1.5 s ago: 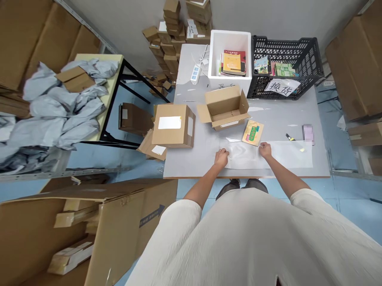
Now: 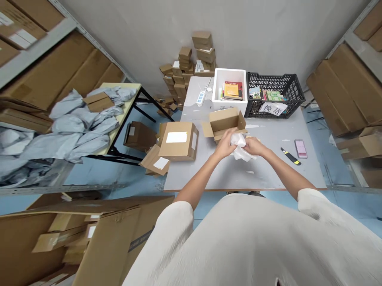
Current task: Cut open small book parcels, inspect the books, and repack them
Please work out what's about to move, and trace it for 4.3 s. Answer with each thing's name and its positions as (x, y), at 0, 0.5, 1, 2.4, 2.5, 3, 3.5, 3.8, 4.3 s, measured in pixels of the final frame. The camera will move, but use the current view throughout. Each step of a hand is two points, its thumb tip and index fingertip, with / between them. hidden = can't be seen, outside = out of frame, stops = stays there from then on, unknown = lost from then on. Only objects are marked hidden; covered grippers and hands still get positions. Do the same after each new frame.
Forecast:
small yellow book with green cover picture: (249, 145) (249, 145) (249, 145) (251, 145) (251, 145) (253, 149) (253, 153) (253, 157) (253, 159)
white foam wrapping sheet: (241, 146) (227, 124) (225, 121) (224, 126) stops
left hand: (236, 143)/(237, 133) (219, 122)/(219, 123) (218, 123)/(219, 123) (244, 154)/(247, 150) (245, 155)/(246, 150) (249, 162)/(251, 158) (251, 166)/(253, 160) (250, 168)/(250, 159) (245, 162)/(244, 157)
right hand: (241, 146)/(240, 148) (233, 130)/(230, 119) (232, 119)/(229, 121) (256, 154)/(254, 151) (255, 157)/(253, 153) (260, 159)/(261, 154) (261, 163)/(262, 160) (260, 164)/(259, 161) (260, 164)/(258, 161)

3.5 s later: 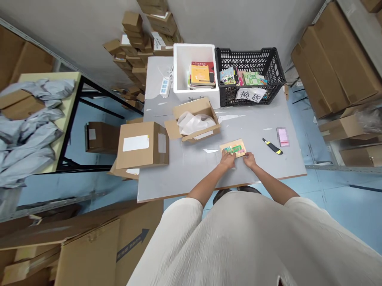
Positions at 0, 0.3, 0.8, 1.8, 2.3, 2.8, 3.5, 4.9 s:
small yellow book with green cover picture: (233, 149) (233, 154) (233, 156) (239, 144) (239, 148) (241, 147) (241, 147) (254, 108)
left hand: (232, 163)/(234, 155) (232, 164)/(231, 154) (226, 159)/(224, 153) (243, 146)/(241, 146) (235, 146)/(234, 144) (235, 147)/(232, 144) (234, 141)/(234, 143) (245, 122)/(243, 119)
right hand: (244, 157)/(244, 154) (242, 159)/(241, 155) (241, 159)/(241, 156) (241, 153)/(240, 149) (247, 150)/(245, 146) (245, 146)/(247, 144) (246, 150)/(244, 144) (257, 121)/(259, 120)

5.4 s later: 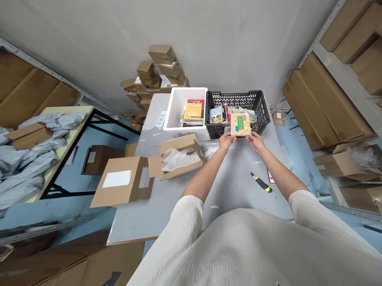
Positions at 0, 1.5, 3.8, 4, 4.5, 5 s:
white foam wrapping sheet: (180, 159) (180, 159) outside hidden hidden hidden
open cardboard box: (180, 158) (184, 158) (30, 207) (62, 205) hidden hidden
taped cardboard parcel with white label: (122, 181) (122, 181) (122, 181) (122, 181) (127, 186) (145, 177)
left hand: (235, 135)/(232, 133) (179, 178)/(173, 172) (38, 235)/(25, 226) (61, 227)/(58, 216) (91, 209)/(94, 199) (122, 202)/(124, 189)
right hand: (247, 134)/(250, 133) (208, 167)/(209, 157) (27, 219)/(49, 184) (58, 209)/(72, 190) (114, 193)/(121, 185) (144, 192)/(151, 182)

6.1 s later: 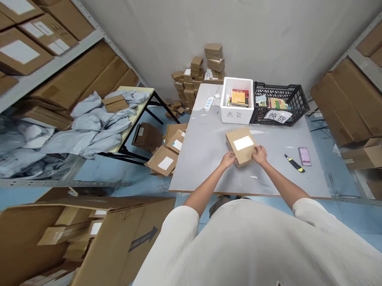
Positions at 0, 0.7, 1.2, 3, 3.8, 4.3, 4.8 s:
taped cardboard parcel with white label: (242, 146) (244, 146) (243, 151) (254, 152) (250, 154) (249, 159) (250, 149)
left hand: (236, 158)/(236, 154) (232, 143)/(233, 135) (229, 147)/(227, 142) unknown
right hand: (253, 154)/(254, 148) (253, 155)/(266, 148) (260, 152)/(261, 146) (267, 156)/(271, 141) (264, 153)/(267, 153) (261, 157)/(263, 147) (264, 148)/(269, 140)

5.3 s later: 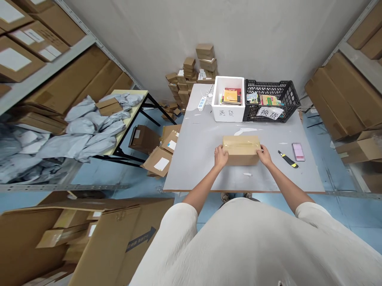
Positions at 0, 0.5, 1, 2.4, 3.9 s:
taped cardboard parcel with white label: (241, 150) (240, 151) (224, 148) (237, 145) (236, 149)
left hand: (227, 152)/(225, 146) (233, 155)/(235, 150) (231, 146)/(225, 138) (239, 145)/(240, 140) (219, 151)/(218, 147)
right hand: (257, 149)/(258, 146) (256, 147)/(256, 145) (236, 142)/(234, 141) (253, 143)/(253, 135) (258, 157)/(257, 152)

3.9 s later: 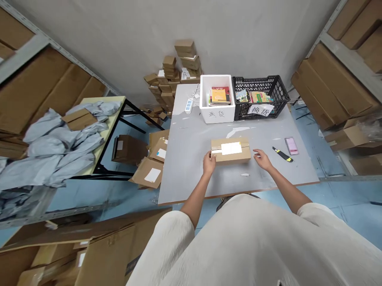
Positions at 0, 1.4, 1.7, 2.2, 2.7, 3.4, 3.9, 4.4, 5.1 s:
black and yellow utility knife: (284, 155) (275, 151) (271, 145) (233, 146) (221, 150) (220, 149) (229, 147) (242, 145) (260, 145)
left hand: (214, 155)/(212, 150) (215, 158)/(216, 150) (215, 159)/(218, 151) (217, 158)/(221, 154) (218, 158)/(222, 154) (218, 158)/(221, 154) (217, 160)/(221, 153) (217, 160)/(220, 151) (232, 156)/(233, 147)
right hand: (254, 156)/(252, 151) (275, 156)/(274, 154) (269, 142)/(267, 143) (238, 147)/(235, 145) (226, 149)/(226, 148) (226, 148)/(226, 148) (233, 147)/(234, 148) (246, 146)/(245, 147) (261, 146)/(259, 147)

